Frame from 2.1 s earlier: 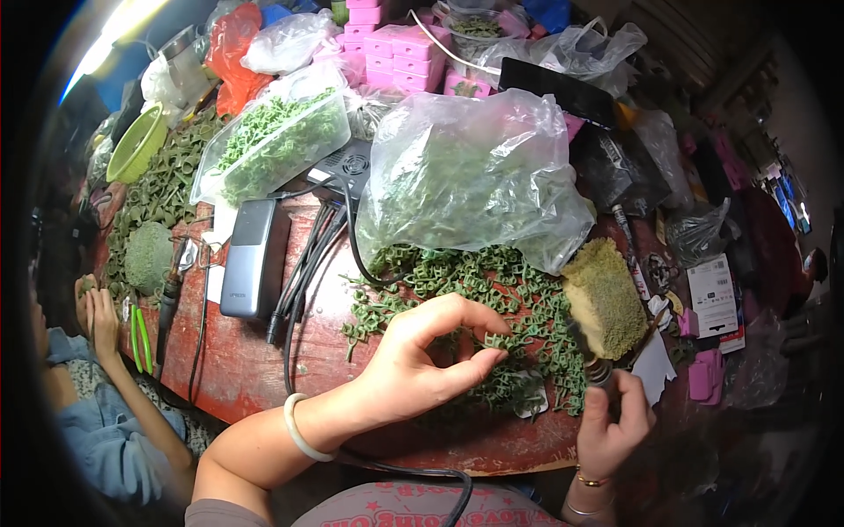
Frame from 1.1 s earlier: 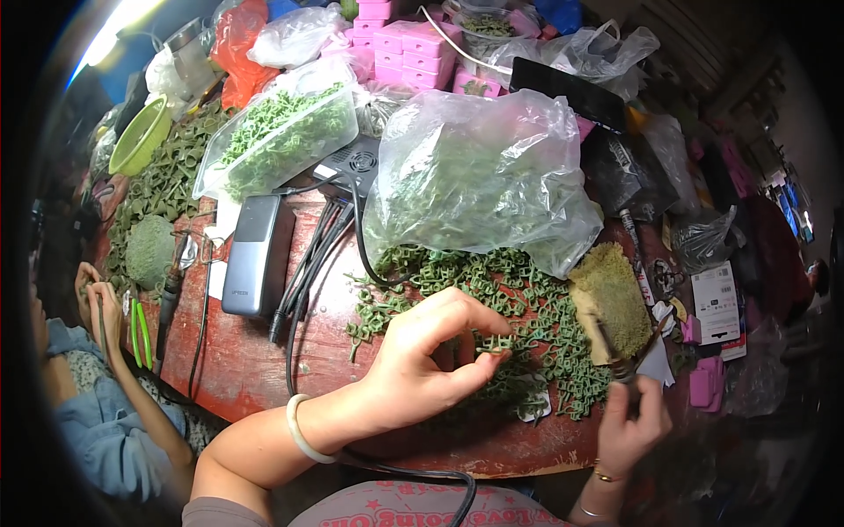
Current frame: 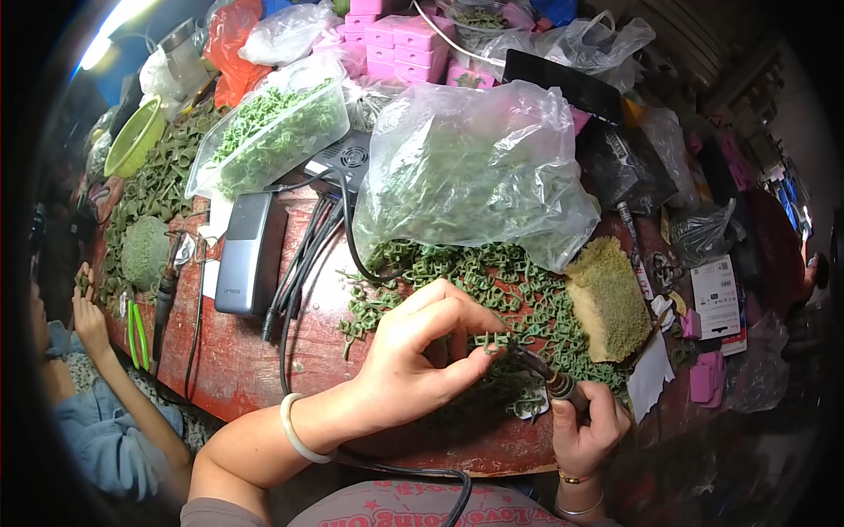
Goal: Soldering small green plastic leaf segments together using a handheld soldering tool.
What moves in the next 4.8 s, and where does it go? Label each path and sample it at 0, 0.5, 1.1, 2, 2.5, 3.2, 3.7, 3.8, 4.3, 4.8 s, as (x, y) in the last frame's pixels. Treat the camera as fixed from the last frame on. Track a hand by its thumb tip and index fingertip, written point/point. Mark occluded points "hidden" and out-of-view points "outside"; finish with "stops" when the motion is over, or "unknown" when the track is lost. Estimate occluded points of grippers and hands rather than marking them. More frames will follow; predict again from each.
black soldering iron: (559, 385) (577, 386) (572, 391) (564, 384) (637, 352) (561, 374) (572, 388) (567, 386) (558, 382) (558, 382)
small green plastic leaf segment: (492, 340) (492, 341) (489, 340) (489, 338) (489, 342) (516, 362) (508, 346) stops
left hand: (483, 355)/(494, 331) (484, 356)/(492, 330) (476, 350)/(489, 328) (479, 347)/(487, 325) (475, 352)/(489, 327) (499, 373)/(511, 344) (490, 353)/(501, 327) stops
right hand: (542, 400)/(574, 394) (562, 396)/(588, 393) (555, 405)/(583, 397) (545, 399)/(578, 393) (635, 367)/(647, 378) (526, 385)/(543, 375) (558, 401)/(583, 388) (552, 399)/(579, 387) (543, 397)/(574, 385) (542, 396)/(574, 386)

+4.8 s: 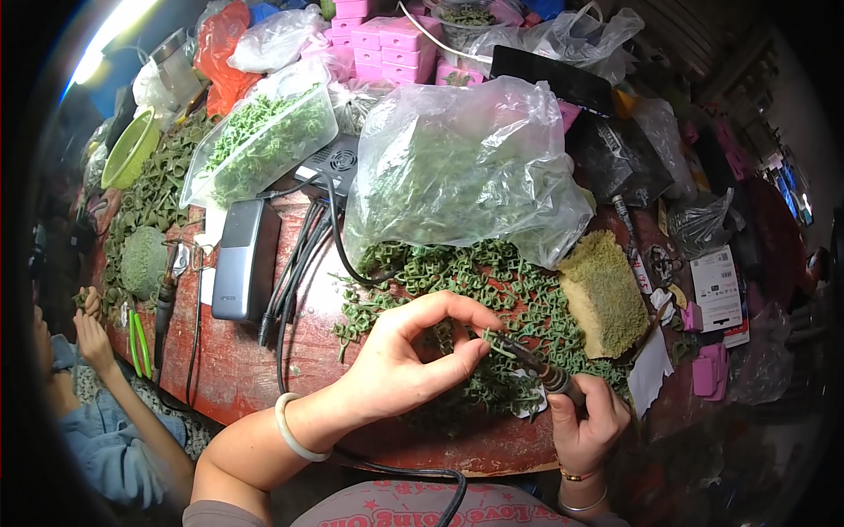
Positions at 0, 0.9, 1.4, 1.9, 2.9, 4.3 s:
black soldering iron: (555, 379) (634, 350) (601, 365) (560, 380) (640, 352) (519, 303)
left hand: (479, 352)/(488, 327) (482, 353)/(487, 329) (483, 356)/(483, 332) (480, 352)/(484, 327) (482, 355)/(483, 331) (484, 371)/(480, 365)
right hand: (539, 395)/(572, 383) (624, 367)/(640, 372) unknown

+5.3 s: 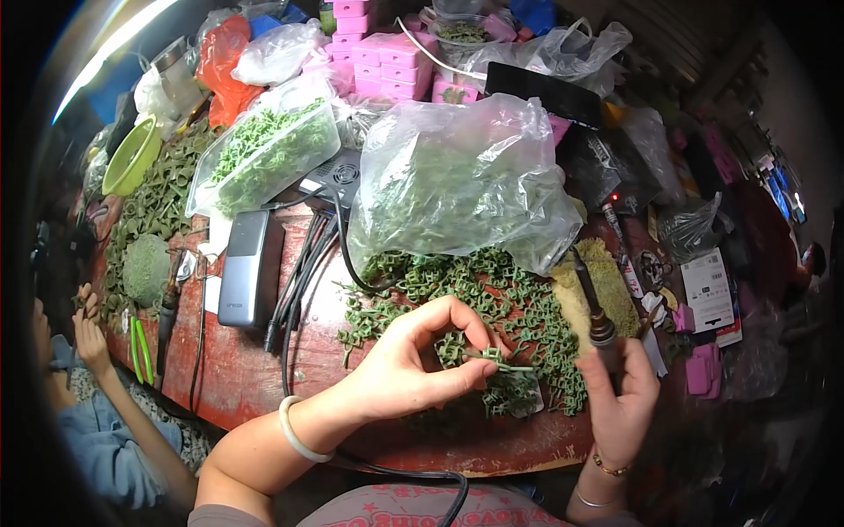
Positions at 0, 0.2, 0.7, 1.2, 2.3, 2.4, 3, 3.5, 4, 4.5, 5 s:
black soldering iron: (601, 331) (640, 340) (585, 379) (559, 380) (554, 379) (551, 378) (564, 380) (633, 361) (556, 378) (549, 377) (550, 375)
small green plastic leaf segment: (451, 350) (446, 340) (441, 327) (434, 320) (433, 320) (434, 320) (434, 321) (442, 326) stops
small green plastic leaf segment: (494, 358) (491, 345) (479, 331) (473, 325) (472, 324) (472, 324) (474, 329) (482, 337) stops
left hand: (490, 370)/(484, 347) (488, 358)/(480, 332) (478, 339)/(476, 315) (467, 329)/(471, 302) (470, 328)/(471, 302) (470, 329)/(472, 303) (470, 333)/(473, 305) (478, 343)/(481, 320) stops
right hand: (584, 359)/(598, 354) (637, 361)/(649, 359) (575, 389)/(593, 377) (545, 393)/(573, 380) (541, 393)/(570, 381) (539, 393)/(569, 380) (553, 392)/(580, 381) (620, 372)/(630, 379) (544, 392)/(573, 382) stops

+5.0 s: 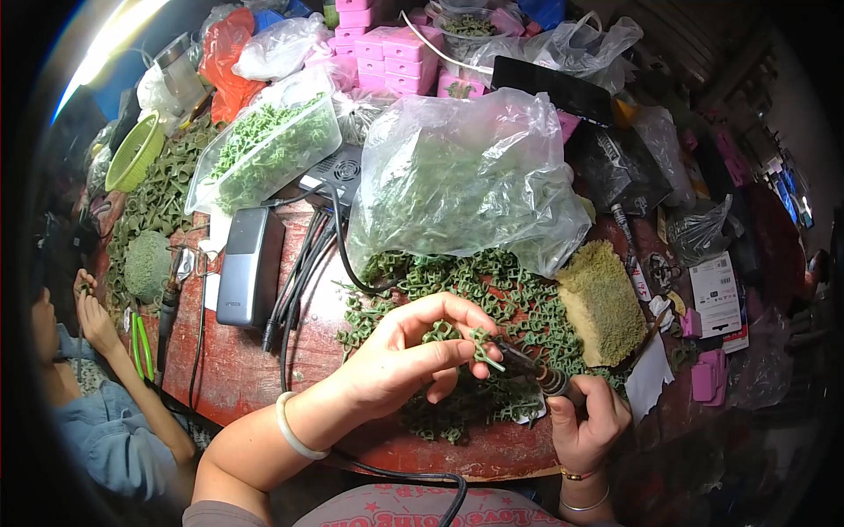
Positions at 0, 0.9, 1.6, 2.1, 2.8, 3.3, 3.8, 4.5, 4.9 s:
black soldering iron: (551, 381) (574, 381) (635, 357) (568, 392) (552, 387) (616, 349) (538, 312) (523, 315) (511, 306)
small green plastic leaf segment: (481, 344) (484, 343) (485, 353) (488, 348) (487, 348) (482, 355) (455, 356) hidden hidden
left hand: (477, 346)/(488, 325) (483, 357)/(486, 332) (484, 361)/(496, 342) (480, 362)/(497, 337) (482, 360)/(497, 334) (484, 369)/(492, 343) (481, 384)/(483, 372) (468, 451)/(464, 441) (462, 473)/(463, 467)
right hand: (539, 397)/(571, 387) (557, 396)/(584, 389) (635, 369)/(651, 377) (554, 410)/(585, 400) (538, 404)/(574, 395) (579, 369)/(596, 370) (533, 350)/(553, 332) (521, 352)/(545, 337) (515, 341)/(534, 328)

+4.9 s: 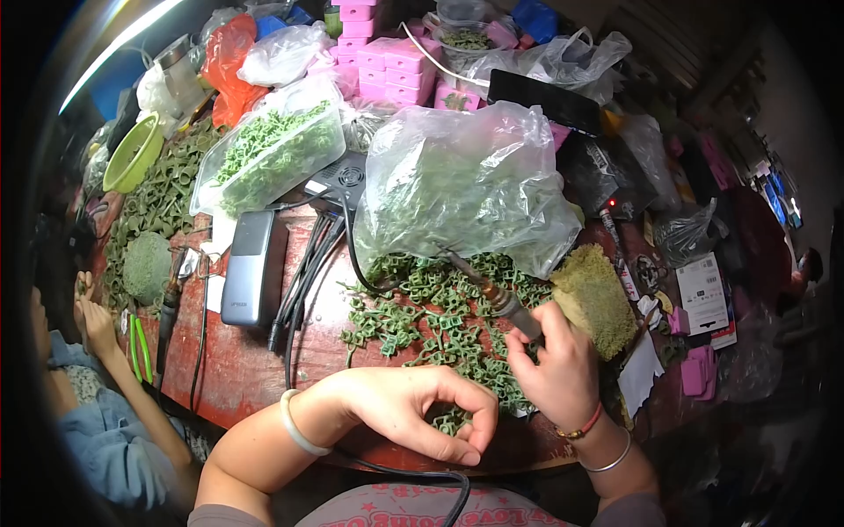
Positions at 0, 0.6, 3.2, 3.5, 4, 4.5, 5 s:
black soldering iron: (508, 304) (531, 313) (548, 374) (561, 375) (604, 367) (558, 379) (543, 377)
small green plastic leaf segment: hidden (529, 343) hidden (474, 330) (478, 339) (478, 337) (474, 331)
right hand: (513, 338)/(530, 325) (525, 350)/(542, 337) (536, 388)/(567, 382) (546, 388)/(574, 381) (590, 376)/(611, 382) (544, 391)/(571, 381) (533, 392)/(563, 382)

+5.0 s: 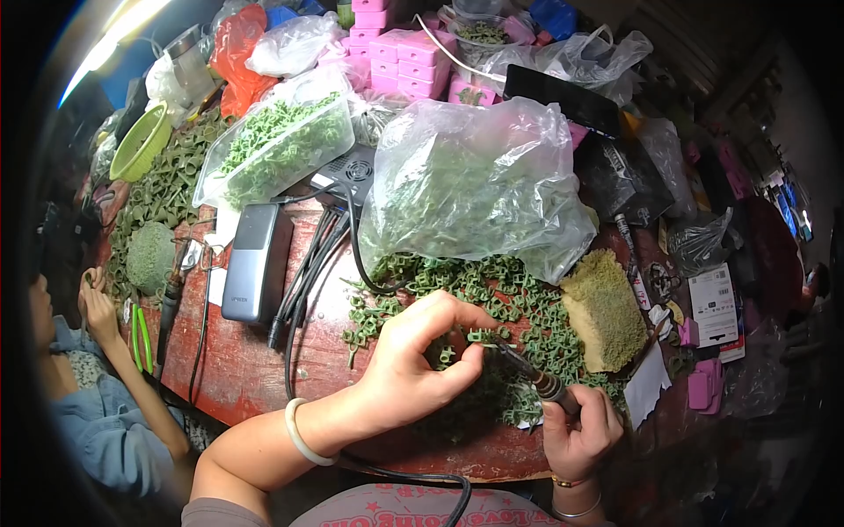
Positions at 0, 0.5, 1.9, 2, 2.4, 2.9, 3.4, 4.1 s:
black soldering iron: (549, 386) (544, 381) (546, 392) (545, 391) (550, 390) (566, 385) (556, 378) (558, 367)
small green plastic leaf segment: (480, 337) (479, 337) (485, 353) (485, 353) (485, 353) (495, 359) (501, 365) (505, 364)
left hand: (475, 351)/(485, 327) (475, 349)/(485, 326) (480, 369)/(496, 344) (480, 369)/(496, 344) (479, 366)/(502, 343) (484, 367)/(503, 347) (487, 372)/(505, 351) (499, 381)/(505, 352)
right hand: (538, 401)/(569, 392) (537, 396)/(566, 390) (532, 405)/(565, 395) (531, 404)/(564, 394) (535, 405)/(568, 394) (543, 401)/(575, 394) (524, 393)/(542, 381) (528, 384)/(544, 373)

